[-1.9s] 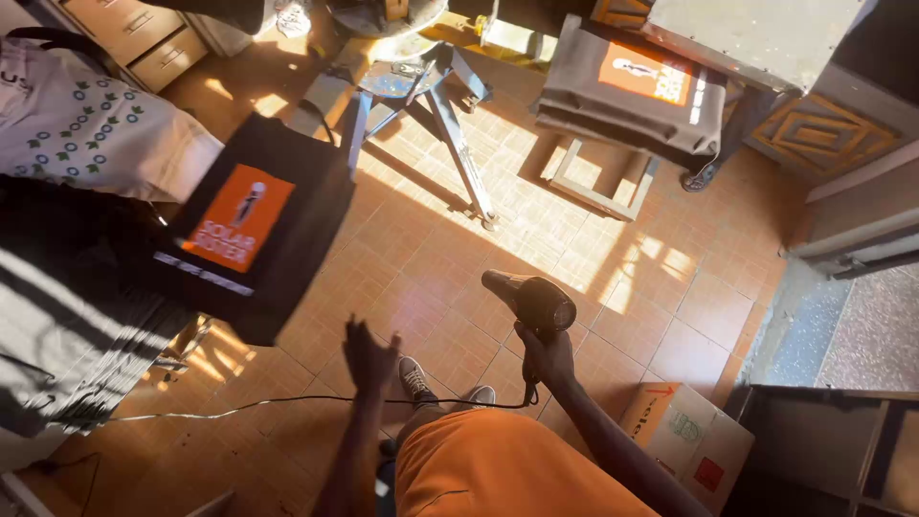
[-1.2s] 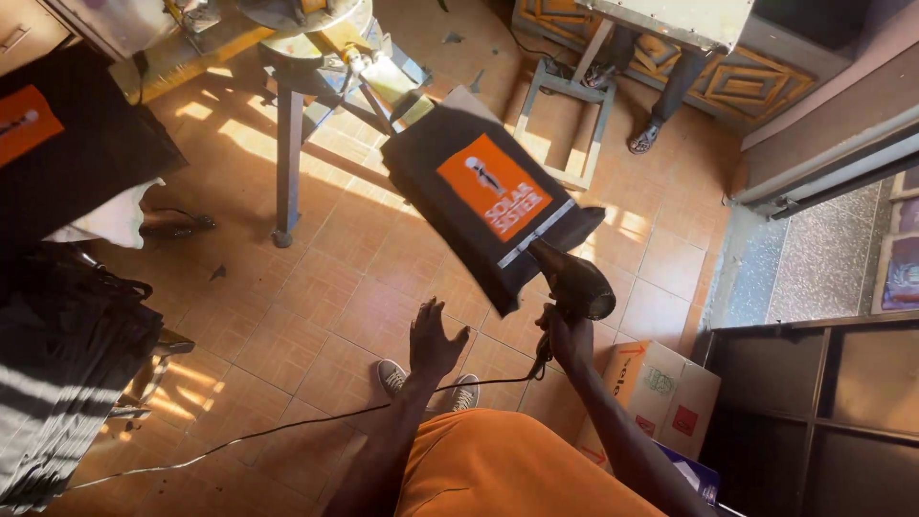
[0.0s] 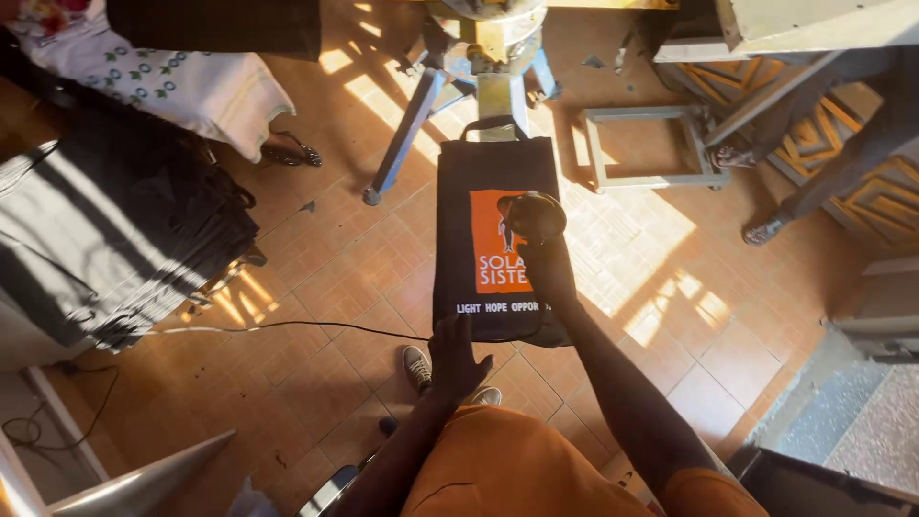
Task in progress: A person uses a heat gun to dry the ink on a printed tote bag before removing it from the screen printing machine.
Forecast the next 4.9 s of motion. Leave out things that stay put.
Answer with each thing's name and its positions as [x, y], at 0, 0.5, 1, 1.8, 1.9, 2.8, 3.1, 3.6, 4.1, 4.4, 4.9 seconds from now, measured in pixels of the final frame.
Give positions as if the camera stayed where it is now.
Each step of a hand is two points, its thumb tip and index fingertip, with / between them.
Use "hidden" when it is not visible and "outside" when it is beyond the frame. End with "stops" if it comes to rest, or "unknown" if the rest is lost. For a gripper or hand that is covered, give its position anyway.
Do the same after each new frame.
black hair dryer (heat gun): [534, 221] [514, 272] [548, 309] [591, 326] [597, 324] [547, 296] [572, 312] [598, 330] [597, 320] [587, 333] [582, 333]
left hand: [492, 362]/[468, 317] [489, 364]/[467, 323] [488, 363]/[465, 321] [499, 366]/[487, 331] [502, 369]/[491, 332] [504, 364]/[497, 357] [498, 343]/[497, 343] [470, 326]/[437, 304] [471, 326]/[439, 302] [469, 326]/[454, 295] [482, 332]/[467, 301]
right hand: [522, 242]/[535, 236] [517, 302]/[526, 303] [533, 337]/[534, 334] [572, 350]/[573, 357] [573, 348]/[574, 353] [533, 324]/[535, 324] [548, 335]/[552, 333] [569, 349]/[567, 357] [571, 338]/[569, 341] [562, 359]/[563, 354] [558, 356]/[560, 348]

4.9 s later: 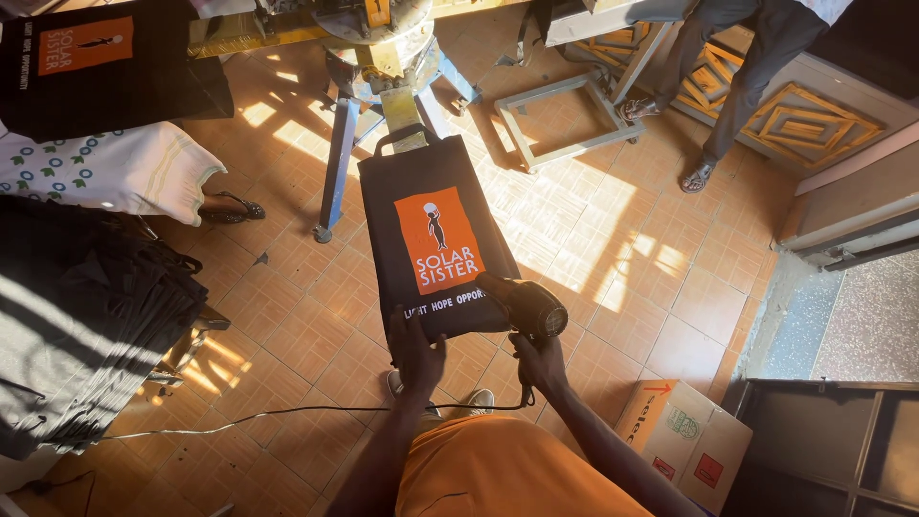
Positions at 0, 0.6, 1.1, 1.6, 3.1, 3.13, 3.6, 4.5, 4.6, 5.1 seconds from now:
black hair dryer (heat gun): [528, 309] [518, 307] [523, 299] [533, 300] [509, 309] [506, 309] [547, 302] stops
black Solar Sister tote bag: [437, 241] [435, 241] [434, 239] [435, 239] [432, 240] [431, 241] [432, 241] [433, 241] [426, 244] [295, 248]
rotating screen printing carousel: [379, 34] [379, 34] [379, 34] [379, 34] [379, 34] [379, 34] [379, 34] [379, 34] [379, 34] [374, 14]
left hand: [440, 334]/[416, 307] [485, 362]/[465, 322] [483, 366]/[464, 323] [483, 365]/[464, 322] [442, 338]/[399, 307] [441, 338]/[398, 308] [439, 338]/[389, 311] [479, 367]/[477, 314] [471, 368]/[467, 314] [356, 330]/[304, 318]
right hand: [511, 336]/[513, 329] [509, 342]/[512, 327] [504, 321]/[506, 334] [511, 321]/[512, 326] [493, 339]/[496, 350] [495, 339]/[498, 349] [520, 317]/[524, 330] [525, 320]/[533, 327] stops

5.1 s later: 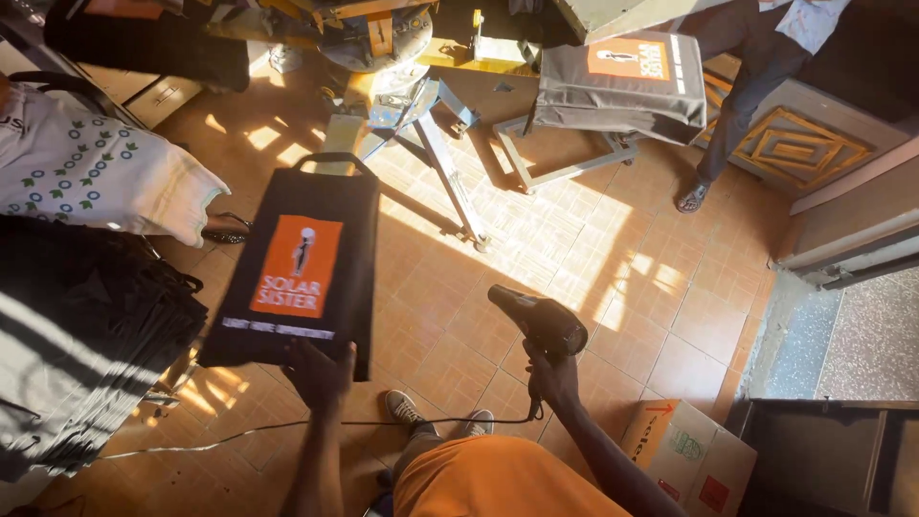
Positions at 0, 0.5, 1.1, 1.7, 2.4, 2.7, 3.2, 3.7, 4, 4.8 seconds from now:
black hair dryer (heat gun): [546, 323] [580, 323] [555, 321] [503, 305] [479, 298] [461, 303] [477, 296] [509, 302] [509, 322] [485, 235]
black Solar Sister tote bag: [297, 266] [89, 83] stops
black Solar Sister tote bag: [623, 79] [623, 79] [483, 241] [440, 249] [437, 252] [442, 258] [443, 258] [437, 249] stops
left hand: [355, 348]/[304, 336] [470, 342]/[440, 315] [483, 339]/[444, 307] [457, 356]/[407, 308] [457, 360]/[405, 304] [460, 353]/[410, 307] [458, 350]/[404, 316] [458, 339]/[422, 314] [458, 345]/[425, 316] [455, 352]/[402, 314]
right hand: [523, 340]/[529, 339] [552, 337]/[561, 336] [535, 345]/[536, 356] [488, 329]/[493, 331] [478, 328]/[478, 328] [470, 330]/[475, 331] [482, 327]/[498, 332] [499, 323]/[498, 327] [496, 343]/[498, 346] [467, 265]/[482, 250]

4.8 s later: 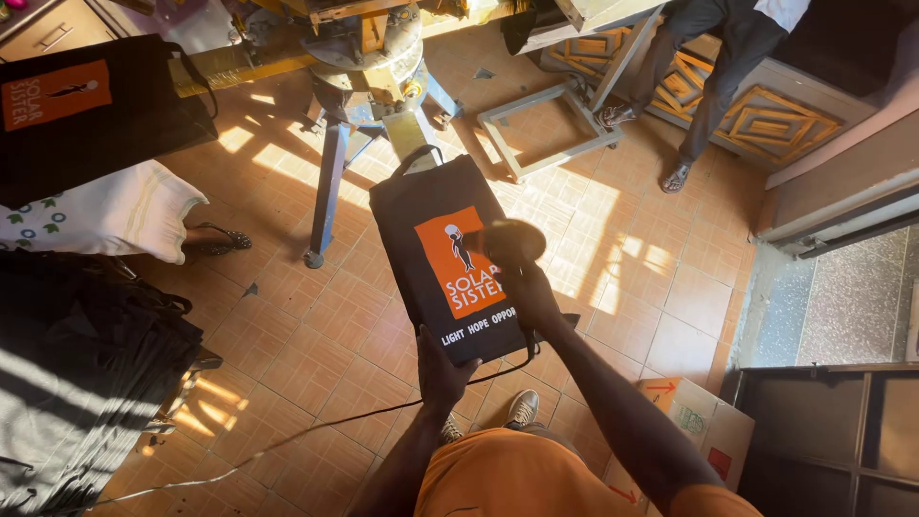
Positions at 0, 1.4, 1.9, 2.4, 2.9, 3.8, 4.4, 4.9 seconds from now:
black hair dryer (heat gun): [510, 244] [502, 333] [557, 328] [549, 323] [552, 333] [545, 332] [539, 332] [534, 334]
left hand: [481, 362]/[423, 327] [442, 345]/[429, 345] [443, 348]/[426, 342] [475, 357]/[435, 322] [473, 364]/[438, 323] [474, 367]/[464, 350] stops
right hand: [495, 277]/[506, 259] [505, 370]/[504, 366] [545, 356]/[553, 357] [530, 349]/[537, 363] [532, 356]/[533, 373] [532, 359]/[532, 362] [527, 359]/[530, 365] [528, 367]/[531, 374]

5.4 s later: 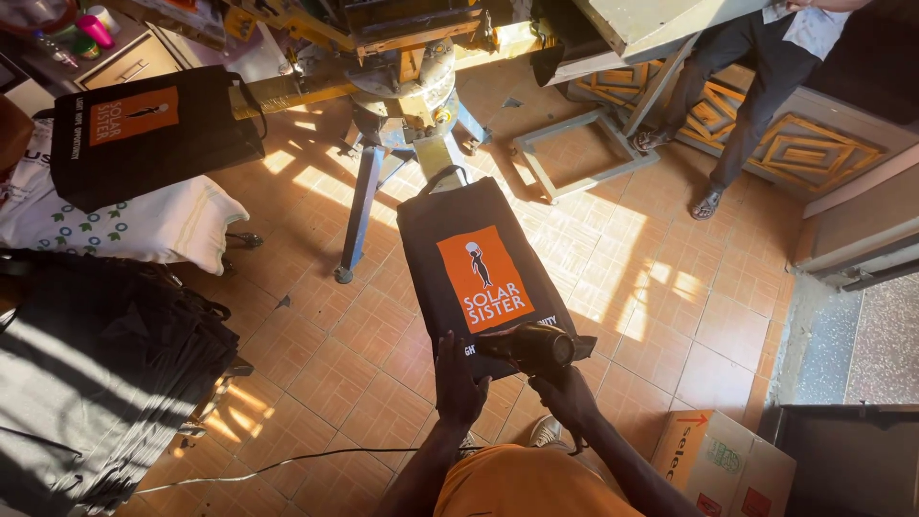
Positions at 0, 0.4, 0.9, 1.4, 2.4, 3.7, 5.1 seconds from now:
black hair dryer (heat gun): [534, 349] [541, 336] [521, 305] [547, 328] [542, 330] [576, 332] [560, 328]
black Solar Sister tote bag: [484, 280] [483, 285] [495, 290] [500, 286] [483, 284] [469, 269] [463, 274]
left hand: [491, 377]/[461, 337] [487, 378]/[456, 341] [509, 382]/[473, 349] [485, 378]/[442, 358] [498, 375]/[454, 337] [519, 387]/[510, 347] [509, 395]/[498, 339]
right hand: [535, 380]/[534, 380] [538, 364]/[532, 363] [529, 337]/[530, 340] [550, 354]/[539, 357] [540, 353]/[531, 355] [561, 351]/[558, 351] [548, 349]/[549, 346]

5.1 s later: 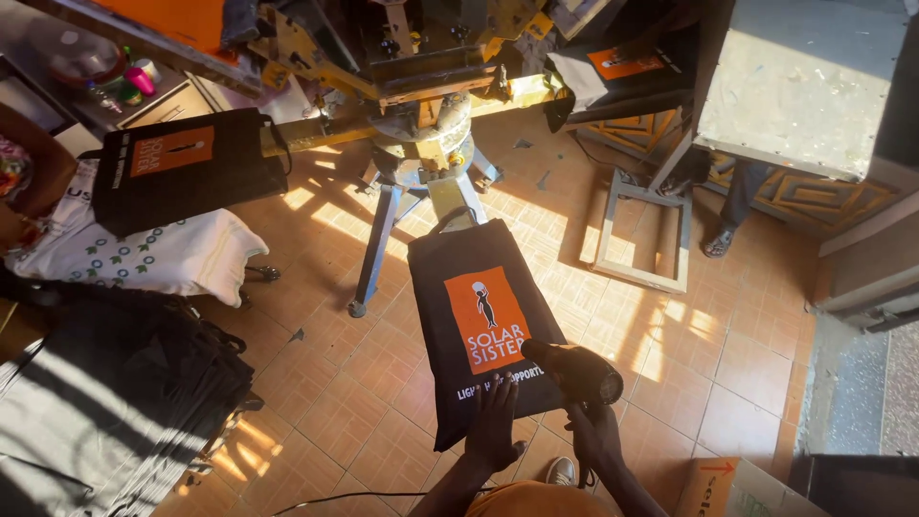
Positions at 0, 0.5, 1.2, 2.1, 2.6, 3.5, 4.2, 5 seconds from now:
black hair dryer (heat gun): [579, 373] [565, 375] [574, 372] [578, 380] [530, 376] [524, 352] [556, 346] [545, 371]
black Solar Sister tote bag: [487, 322] [406, 337] [173, 169] stops
black Solar Sister tote bag: [626, 69] [626, 69] [626, 69] [520, 312] [475, 329] [485, 326] stops
left hand: [528, 442]/[515, 383] [445, 413]/[405, 382] [466, 389]/[429, 368] [526, 400]/[490, 361] [500, 419]/[454, 374] [500, 422]/[447, 374] [471, 381]/[429, 374] [462, 390]/[438, 386]
right hand: [567, 395]/[568, 392] [554, 397]/[556, 390] [561, 394]/[563, 387] [567, 405]/[568, 418] [530, 404]/[526, 402] [533, 376]/[525, 360] [555, 374]/[557, 383] [544, 395]/[544, 401]

